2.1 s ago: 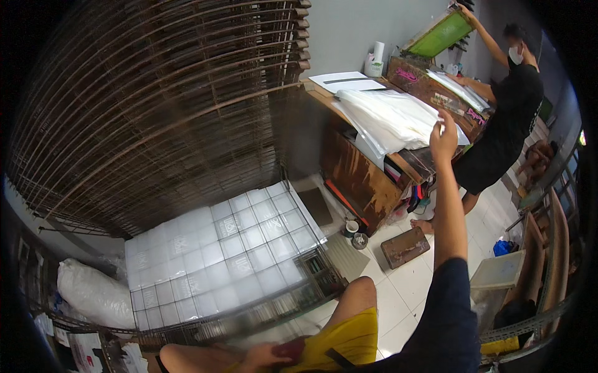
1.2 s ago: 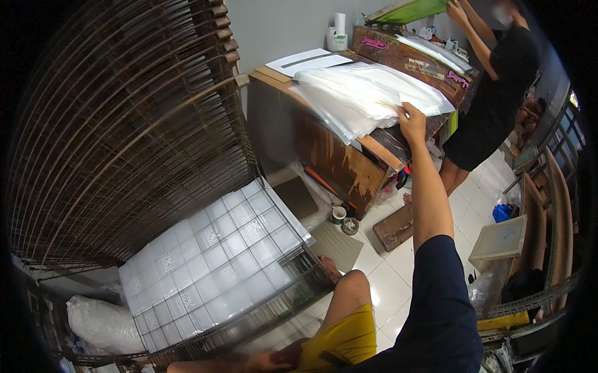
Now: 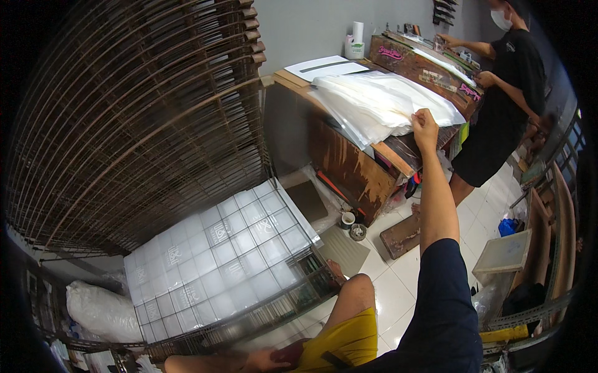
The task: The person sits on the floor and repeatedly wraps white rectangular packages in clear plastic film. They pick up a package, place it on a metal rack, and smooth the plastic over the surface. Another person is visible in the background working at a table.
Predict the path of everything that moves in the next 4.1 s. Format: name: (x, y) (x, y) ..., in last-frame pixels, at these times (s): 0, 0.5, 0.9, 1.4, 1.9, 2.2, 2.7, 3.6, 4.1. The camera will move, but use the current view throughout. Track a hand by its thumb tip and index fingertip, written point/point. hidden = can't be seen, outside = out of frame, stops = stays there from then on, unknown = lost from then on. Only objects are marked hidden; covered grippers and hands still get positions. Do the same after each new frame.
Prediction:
frosted plastic bag with white logo: hidden hidden hidden hidden hidden (383, 92) (375, 94) (222, 277) (236, 290)
left hand: (292, 366)/(278, 351) (292, 366)/(278, 350) (292, 365)/(280, 353) (291, 363)/(278, 351) (291, 363)/(279, 351) (287, 361)/(278, 350) (287, 346)/(278, 337) (201, 314)/(235, 299) (196, 322)/(199, 309)
right hand: (414, 115)/(416, 111) (413, 116)/(416, 113) (414, 120)/(411, 111) (417, 127)/(419, 113) (429, 111)/(432, 109) (435, 94)/(421, 100) (429, 77)/(432, 75) (229, 108)/(218, 79) (309, 243)/(299, 230)

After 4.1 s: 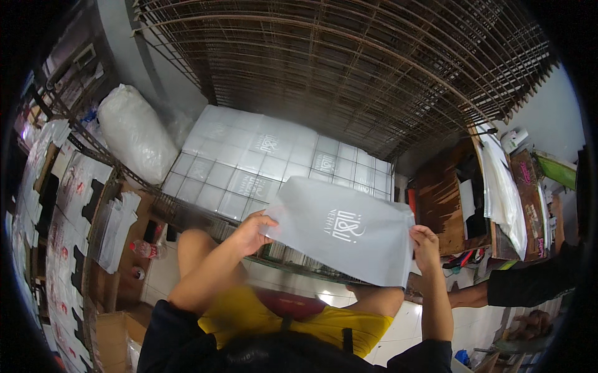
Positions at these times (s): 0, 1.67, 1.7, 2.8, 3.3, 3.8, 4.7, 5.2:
frosted plastic bag with white logo: (342, 227) (324, 163) stops
frosted plastic bag with white logo: hidden hidden hidden hidden hidden (497, 187) (508, 238) (412, 230)
left hand: (274, 222)/(283, 213) (277, 178)/(275, 174) (277, 178)/(275, 174) (299, 306)/(297, 287) (278, 286)/(272, 274) (289, 284)/(283, 274) (410, 178)/(435, 221) (339, 181)/(338, 184)
right hand: (413, 239)/(415, 224) (365, 190)/(366, 182) (365, 191)/(366, 183) (460, 232)/(476, 221) (501, 205)/(515, 198) (505, 189)/(506, 183) (566, 270)/(572, 249) (513, 235)/(507, 214)

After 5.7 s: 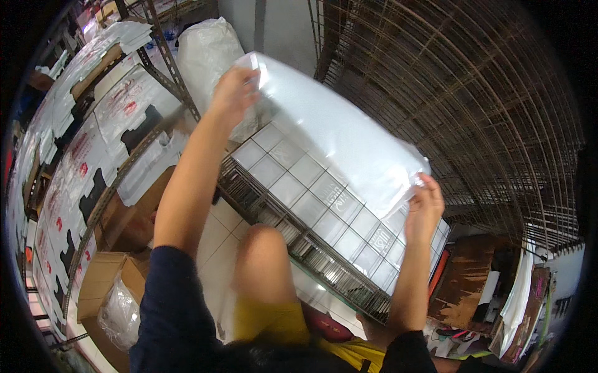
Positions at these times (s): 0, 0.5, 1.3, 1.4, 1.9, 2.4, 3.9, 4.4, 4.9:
frosted plastic bag with white logo: (336, 135) (287, 160) (280, 160) (281, 160) (278, 155) (279, 152) (276, 147) stops
left hand: (252, 69)/(254, 69) (232, 150)/(223, 142) (227, 153)/(226, 149) (229, 153)/(228, 149) (232, 156)/(229, 152) (236, 158)/(230, 154) (238, 169)/(232, 163) (332, 198)/(327, 184) (466, 324)/(452, 328)
right hand: (417, 187)/(421, 174) (326, 200)/(328, 193) (318, 202)/(321, 196) (318, 200)/(321, 194) (311, 195)/(312, 189) (313, 194)/(316, 191) (495, 306)/(497, 307) (523, 325)/(527, 322) unknown

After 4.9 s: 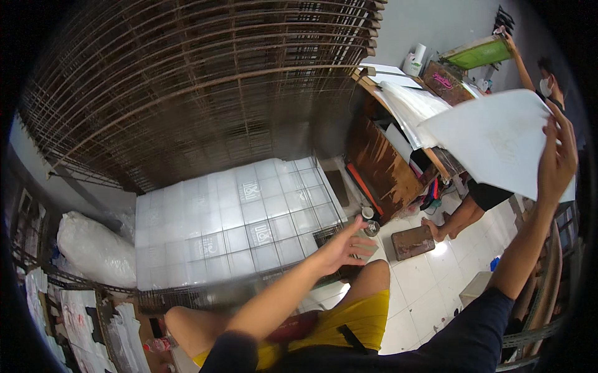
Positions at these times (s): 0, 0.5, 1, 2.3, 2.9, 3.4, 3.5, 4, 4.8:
frosted plastic bag with white logo: (500, 140) (413, 247) (240, 222) (207, 250) (207, 249) (207, 248) (207, 248) (207, 247) (202, 248)
left hand: (358, 217)/(368, 225) (309, 209)/(322, 216) (182, 221)/(183, 216) (174, 284)/(171, 283) (173, 284)/(171, 282) (172, 284)/(169, 283) (172, 284)/(170, 282) (173, 284)/(171, 283) (176, 279)/(168, 272)
right hand: (553, 122)/(550, 103) (525, 211)/(519, 186) (292, 149)/(288, 144) (265, 252)/(264, 244) (261, 252)/(263, 245) (261, 253)/(263, 246) (261, 253)/(263, 245) (260, 252)/(262, 245) (263, 248)/(266, 241)

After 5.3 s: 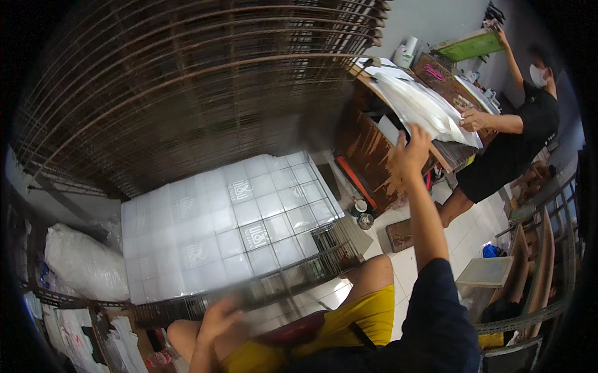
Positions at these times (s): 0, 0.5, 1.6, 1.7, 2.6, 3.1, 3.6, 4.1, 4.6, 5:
frosted plastic bag with white logo: (420, 104) (416, 109) (403, 243) (373, 242) (256, 233) (255, 235) (254, 236) (256, 235) (254, 236) (250, 236)
left hand: (242, 314)/(233, 298) (238, 308)/(231, 296) (301, 215)/(307, 211) (282, 226)/(278, 215) (220, 274)/(217, 272) (221, 281)/(219, 277) (221, 281)/(219, 279) (222, 283)/(219, 281) (221, 283)/(219, 281) (217, 283)/(212, 284)
right hand: (404, 134)/(409, 124) (430, 124)/(432, 118) (504, 213)/(497, 191) (458, 189)/(441, 181) (319, 233)/(314, 226) (317, 234)/(311, 227) (316, 233)/(311, 227) (316, 234)/(311, 228) (315, 234)/(312, 229) (319, 218)/(319, 210)

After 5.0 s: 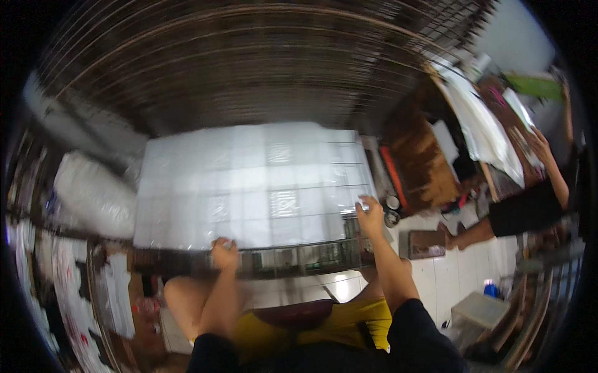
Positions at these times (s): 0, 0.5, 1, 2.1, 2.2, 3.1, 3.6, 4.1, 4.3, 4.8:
frosted plastic bag with white logo: hidden (486, 129) (492, 139) (357, 246) (356, 239) (339, 167) (334, 166) stops
left hand: (232, 242)/(227, 242) (236, 241)/(231, 242) (346, 207)/(343, 212) (309, 235)/(310, 233) (311, 222)/(309, 220) (313, 204)/(303, 193) (307, 208)/(301, 201) (308, 212)/(303, 206) (303, 210)/(297, 204) (266, 207)/(259, 202)
right hand: (359, 204)/(361, 196) (493, 137)/(501, 129) (479, 173)/(480, 161) (421, 237)/(418, 227) (424, 227)/(421, 217) (379, 203)/(382, 197) (374, 204)/(377, 201) stops

